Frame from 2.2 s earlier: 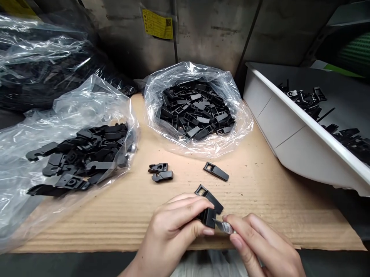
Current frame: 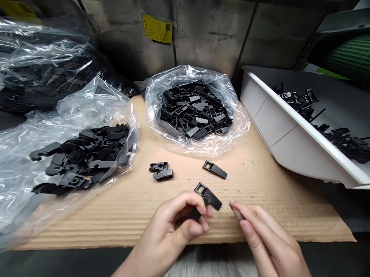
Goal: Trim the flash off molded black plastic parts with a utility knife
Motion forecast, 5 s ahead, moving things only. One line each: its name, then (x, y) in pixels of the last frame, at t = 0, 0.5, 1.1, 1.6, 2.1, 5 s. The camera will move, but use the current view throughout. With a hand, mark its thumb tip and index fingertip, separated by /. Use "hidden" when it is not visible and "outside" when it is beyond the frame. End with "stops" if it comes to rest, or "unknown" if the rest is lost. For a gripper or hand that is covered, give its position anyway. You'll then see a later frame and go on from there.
utility knife: (238, 215) (218, 218) (218, 221) (217, 238) (221, 224) hidden
black plastic hooked clip: (195, 215) (204, 214) (204, 219) (206, 227) (203, 213) hidden
black plastic hooked clip: (163, 175) (163, 175) (163, 175) (163, 175) (163, 175) (211, 218)
left hand: (205, 224)/(210, 217) (206, 216)/(217, 217) (205, 220)/(220, 217) (209, 226)/(221, 226) (207, 216)/(217, 213) (209, 221)/(221, 209)
right hand: (240, 230)/(229, 207) (224, 226)/(212, 216) (224, 228)/(213, 229) (217, 241)/(222, 272) (226, 236)/(212, 213) unknown

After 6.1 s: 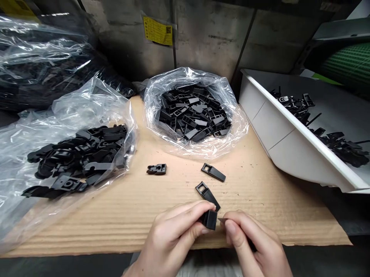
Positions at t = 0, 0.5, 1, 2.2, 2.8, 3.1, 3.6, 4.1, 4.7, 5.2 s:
utility knife: (225, 222) (221, 220) (223, 214) (223, 220) (220, 225) (219, 227) (238, 224) (220, 229) (229, 218) (226, 224)
black plastic hooked clip: (209, 219) (209, 220) (209, 216) (202, 218) (206, 223) (205, 223) (205, 223) (204, 224) (197, 232) hidden
left hand: (202, 223)/(218, 208) (201, 224)/(217, 212) (201, 219)/(214, 207) (203, 220)/(215, 215) (200, 223)/(217, 217) (198, 222)/(216, 217) (208, 230)/(215, 224) (207, 229)/(217, 226) (194, 229)/(204, 219) (154, 173)/(158, 168)
right hand: (227, 226)/(219, 235) (223, 225)/(220, 242) (228, 218)/(228, 238) (226, 228)/(218, 225) (226, 233)/(217, 235) (226, 233)/(220, 245) (239, 235)/(223, 222) (224, 237)/(212, 226) (234, 230)/(226, 215) unknown

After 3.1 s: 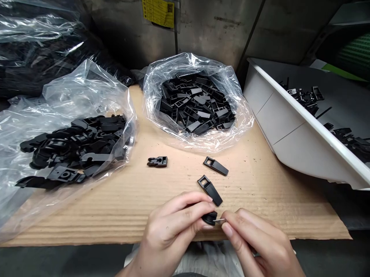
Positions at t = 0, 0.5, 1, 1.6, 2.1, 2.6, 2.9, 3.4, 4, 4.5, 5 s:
utility knife: (222, 221) (242, 218) (223, 223) (232, 212) (229, 218) (225, 225) (222, 223) (226, 216) (239, 212) (250, 209) (223, 216)
black plastic hooked clip: (210, 218) (208, 217) (209, 218) (203, 223) hidden hidden hidden hidden hidden hidden hidden
black plastic hooked clip: (157, 162) (157, 162) (157, 162) (157, 162) (158, 164) (208, 214) (209, 216) (210, 214) (210, 211) (209, 226) (201, 212)
left hand: (201, 215)/(220, 211) (211, 223)/(219, 218) (210, 223)/(221, 221) (197, 223)/(207, 213) (154, 165)/(159, 161) (204, 218)/(219, 206) (204, 219)/(220, 207) (202, 222)/(221, 207) (203, 216)/(219, 203) (209, 227)/(220, 220) (204, 217)/(216, 212)
right hand: (229, 227)/(223, 238) (242, 229)/(227, 216) (227, 231)/(215, 220) (237, 223)/(229, 209) unknown

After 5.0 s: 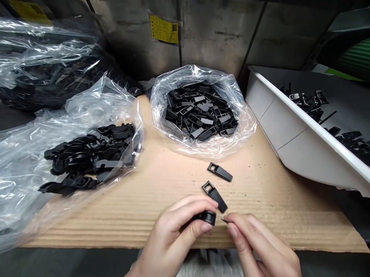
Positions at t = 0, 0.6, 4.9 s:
utility knife: (228, 222) (221, 223) (280, 234)
black plastic lever with square hole: (214, 196) (214, 196) (230, 217)
left hand: (209, 223)/(221, 218) (207, 226)/(224, 222) (207, 219)/(218, 235)
right hand: (231, 231)/(222, 225) (225, 231)/(215, 232) (244, 225)/(240, 205)

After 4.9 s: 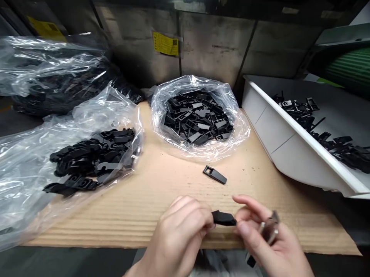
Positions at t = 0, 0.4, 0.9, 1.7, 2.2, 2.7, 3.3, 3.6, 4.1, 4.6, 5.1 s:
utility knife: (267, 233) (251, 227) (245, 210) (231, 206) (241, 198) (226, 222) (239, 219) (234, 216) (232, 245) (223, 225) (217, 209)
black plastic lever with square hole: (223, 219) (222, 216) (210, 213) (210, 213) (209, 220) (202, 209) (202, 213) (201, 211) (212, 217) (200, 208) (202, 210)
left hand: (200, 220)/(210, 235) (221, 234)/(223, 222) (208, 219)/(217, 212) (198, 220)/(208, 210) (206, 224)/(216, 219) (193, 203)/(199, 208) (195, 209)/(201, 216) (197, 207)/(201, 218) (205, 212)/(205, 194) (201, 210)/(212, 210) (197, 215)/(212, 212)
right hand: (234, 226)/(232, 207) (222, 220)/(221, 227) (229, 227)/(229, 200) (235, 216)/(230, 208) (231, 199)/(226, 188) (240, 234)/(224, 222) (229, 231)/(222, 218) (243, 226)/(228, 219) (223, 233)/(217, 235) unknown

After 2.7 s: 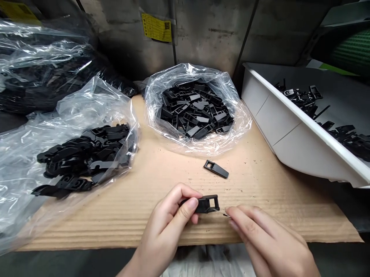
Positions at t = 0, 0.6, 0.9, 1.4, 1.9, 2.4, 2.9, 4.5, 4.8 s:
utility knife: (230, 216) (243, 214) (238, 211) (237, 241) (227, 220) (219, 204) (218, 216) (219, 220) (215, 219)
black plastic lever with square hole: (203, 205) (204, 209) (203, 207) (215, 213) (202, 204) (204, 207) (202, 205) (199, 211) (200, 213)
left hand: (195, 199)/(201, 204) (197, 205)/(203, 212) (198, 203)/(203, 214) (208, 208)/(206, 189) (203, 206)/(214, 206) (199, 211)/(215, 209) (200, 205)/(213, 210) (196, 211)/(209, 206) (193, 211)/(208, 208)
right hand: (244, 228)/(227, 216) (233, 227)/(225, 213) (248, 221)/(231, 214) (227, 229)/(221, 231) unknown

